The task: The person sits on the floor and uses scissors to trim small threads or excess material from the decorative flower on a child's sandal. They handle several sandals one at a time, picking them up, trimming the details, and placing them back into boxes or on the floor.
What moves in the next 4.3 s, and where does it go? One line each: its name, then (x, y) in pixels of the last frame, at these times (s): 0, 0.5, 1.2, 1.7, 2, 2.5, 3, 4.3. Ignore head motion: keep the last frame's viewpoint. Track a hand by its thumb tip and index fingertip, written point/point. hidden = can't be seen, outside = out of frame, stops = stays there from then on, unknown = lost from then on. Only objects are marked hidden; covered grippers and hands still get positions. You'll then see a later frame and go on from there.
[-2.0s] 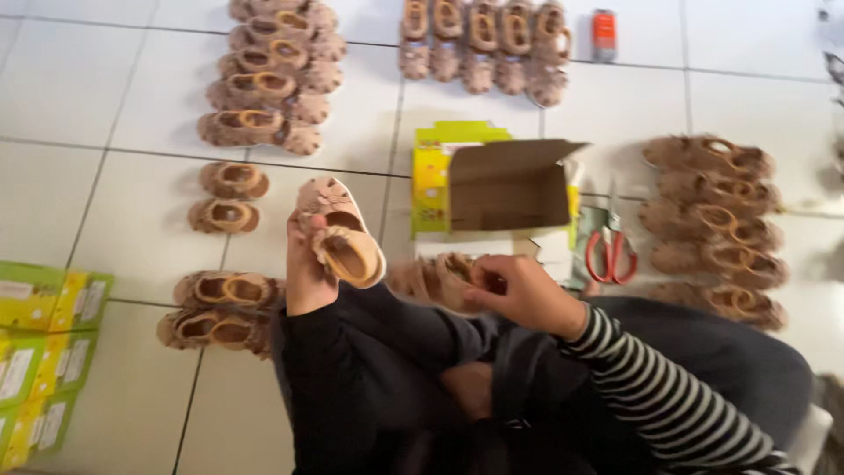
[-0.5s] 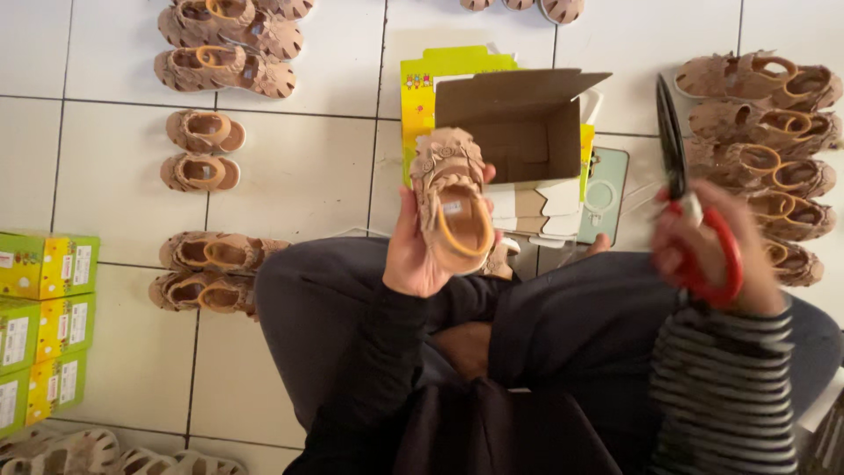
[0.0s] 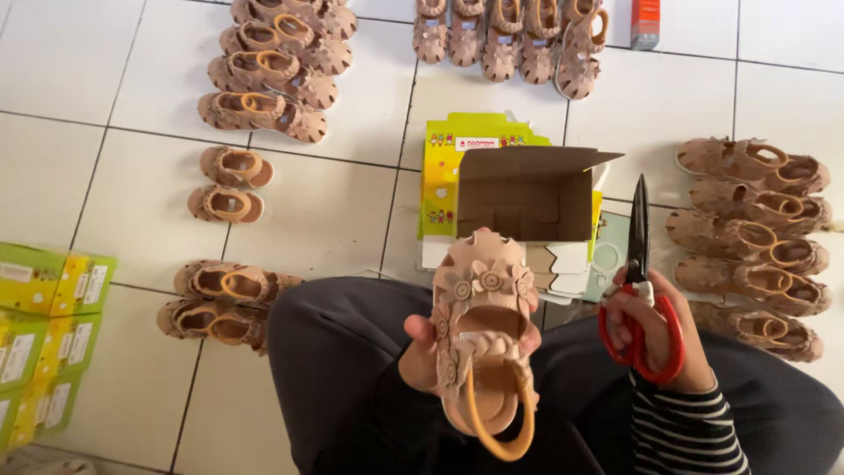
red-handled scissors: (640, 293) (616, 295) (612, 347) (584, 358) (581, 357) (578, 358) (501, 311) (535, 298)
tan child's sandal with flowers: (484, 336) (441, 268) (441, 262) (476, 285) (475, 284) (472, 279) (418, 242) (498, 297)
tan child's sandal with flowers: (510, 307) (510, 307) hidden hidden hidden hidden hidden (417, 281)
left hand: (408, 318)/(510, 263) (376, 273)/(449, 224) (422, 311)/(398, 204) (475, 367)/(425, 238) (476, 370)/(426, 238) (474, 357)/(419, 232) (364, 231)/(429, 201) (362, 260)/(431, 240)
right hand: (620, 295)/(615, 286) (600, 300)/(594, 284) (661, 358)/(577, 322) (638, 381)/(558, 383) (630, 379)/(555, 373) (604, 381)/(561, 366) (501, 321)/(509, 292) (527, 309)/(543, 274)

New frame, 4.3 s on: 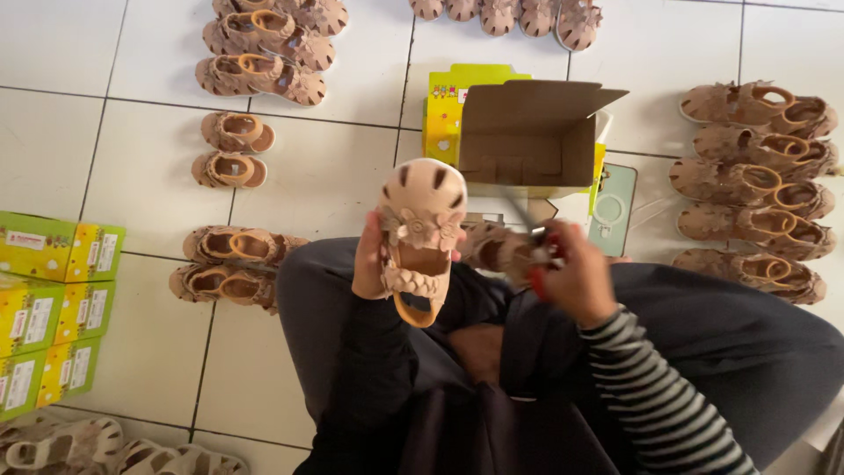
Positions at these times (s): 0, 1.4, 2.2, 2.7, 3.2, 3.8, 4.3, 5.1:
red-handled scissors: (538, 244) (564, 286) (536, 242) (546, 240) (550, 238) (694, 201) (620, 210) (626, 216)
tan child's sandal with flowers: (421, 237) (445, 206) (453, 210) (447, 208) (452, 211) (436, 201) (441, 204) (447, 202)
left hand: (366, 207)/(434, 189) (403, 184)/(470, 175) (409, 196)/(468, 174) (402, 197)/(462, 172) (406, 199)/(466, 178) (387, 190)/(453, 169) (388, 191)/(461, 173) (390, 193)/(467, 175)
right hand: (530, 261)/(546, 225) (574, 300)/(533, 276) (505, 240)/(523, 214) (509, 238)/(532, 210) (517, 240)/(535, 212) (662, 211)/(690, 196) (608, 207)/(624, 198) (482, 252)/(478, 249)

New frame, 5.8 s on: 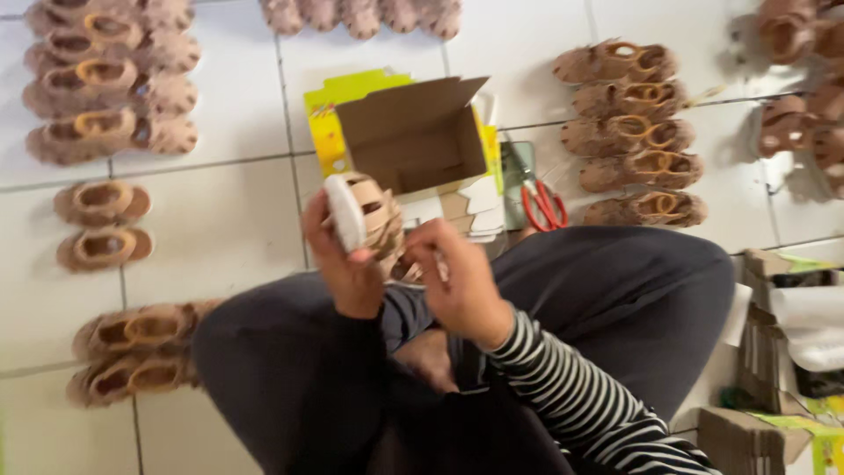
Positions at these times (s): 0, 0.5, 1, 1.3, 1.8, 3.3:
tan child's sandal with flowers: (368, 224) (346, 209) (328, 225) (336, 222) (342, 220) (401, 158)
left hand: (361, 264)/(321, 194) (338, 248)/(294, 194) (273, 228)/(340, 187) (276, 225)/(345, 182) (283, 221)/(352, 184) (369, 200)/(362, 155)
right hand: (419, 248)/(414, 247) (455, 230)/(451, 234) (626, 164)/(637, 152) (563, 192)/(560, 184) (379, 281)/(387, 269) (423, 157)/(424, 145)

